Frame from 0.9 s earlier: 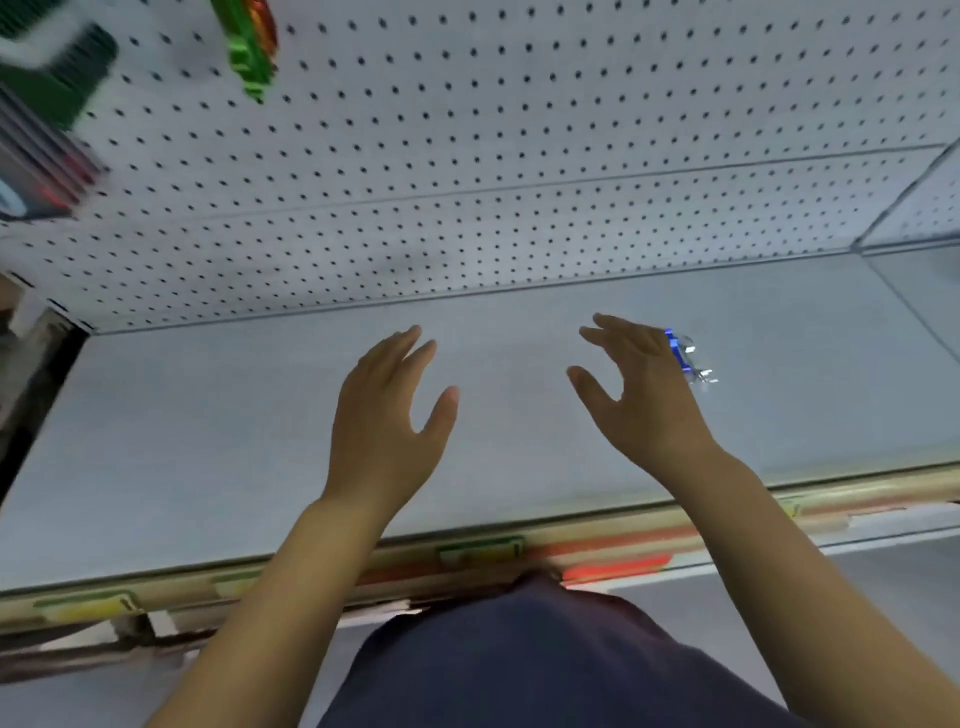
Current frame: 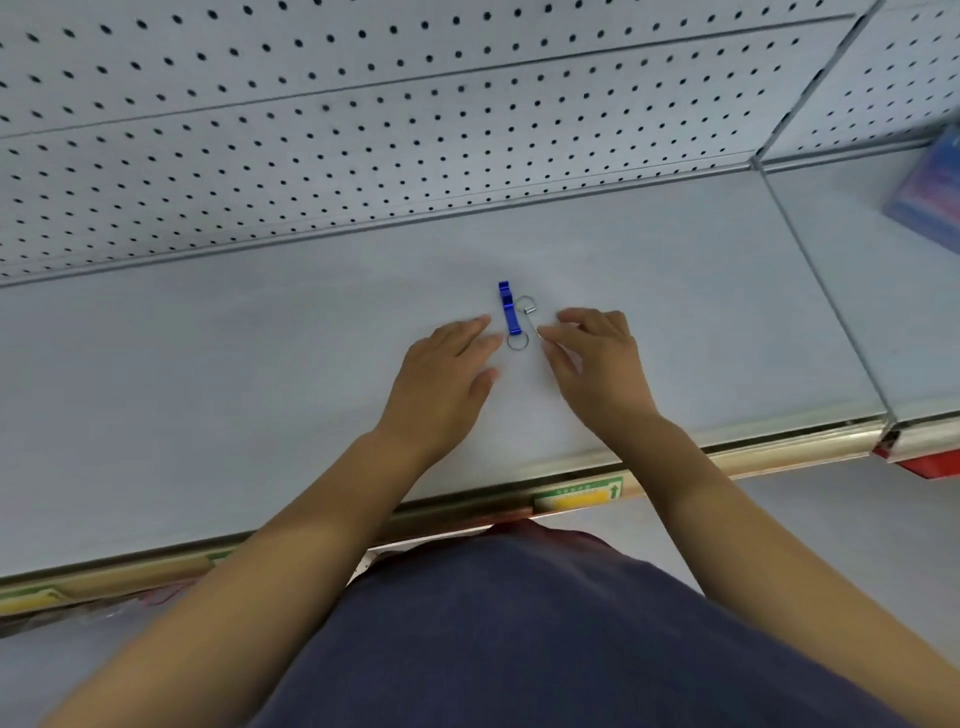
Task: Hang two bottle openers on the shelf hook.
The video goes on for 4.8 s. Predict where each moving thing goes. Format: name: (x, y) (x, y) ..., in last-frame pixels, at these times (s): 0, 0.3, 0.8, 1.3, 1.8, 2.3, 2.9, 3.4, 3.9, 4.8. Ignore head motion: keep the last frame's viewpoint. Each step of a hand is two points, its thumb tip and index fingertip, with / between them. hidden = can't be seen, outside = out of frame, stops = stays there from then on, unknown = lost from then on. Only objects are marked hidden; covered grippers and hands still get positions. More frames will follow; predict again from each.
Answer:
blue bottle opener keychain: (510, 311) (508, 298) (500, 327) (472, 355) (291, 345) outside hidden hidden outside outside
silver bottle opener keychain: (533, 323) (579, 332) (574, 321) (561, 321) (359, 301) outside hidden hidden hidden outside
left hand: (490, 366)/(494, 331) (506, 342)/(517, 324) (510, 330)/(501, 329) (493, 305)/(479, 316) (257, 264)/(257, 276) outside unknown
right hand: (551, 347)/(544, 335) (586, 348)/(592, 343) (566, 317)/(575, 316) (565, 301)/(573, 308) (370, 260)/(379, 262) outside unknown

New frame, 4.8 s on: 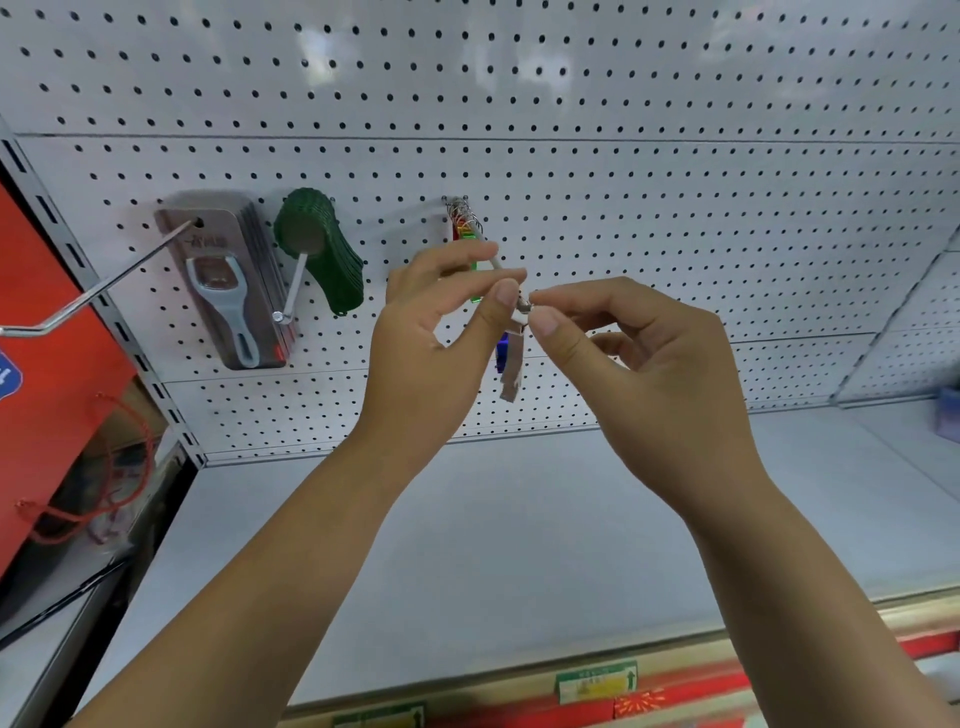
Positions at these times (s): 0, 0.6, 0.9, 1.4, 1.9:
blue bottle opener keychain: (501, 348) (479, 290) (474, 286) stops
silver bottle opener keychain: (513, 362) (487, 301) (484, 291) (479, 285) (479, 284)
left hand: (505, 285)/(521, 273) (491, 234)/(498, 238) (479, 222)/(492, 227) stops

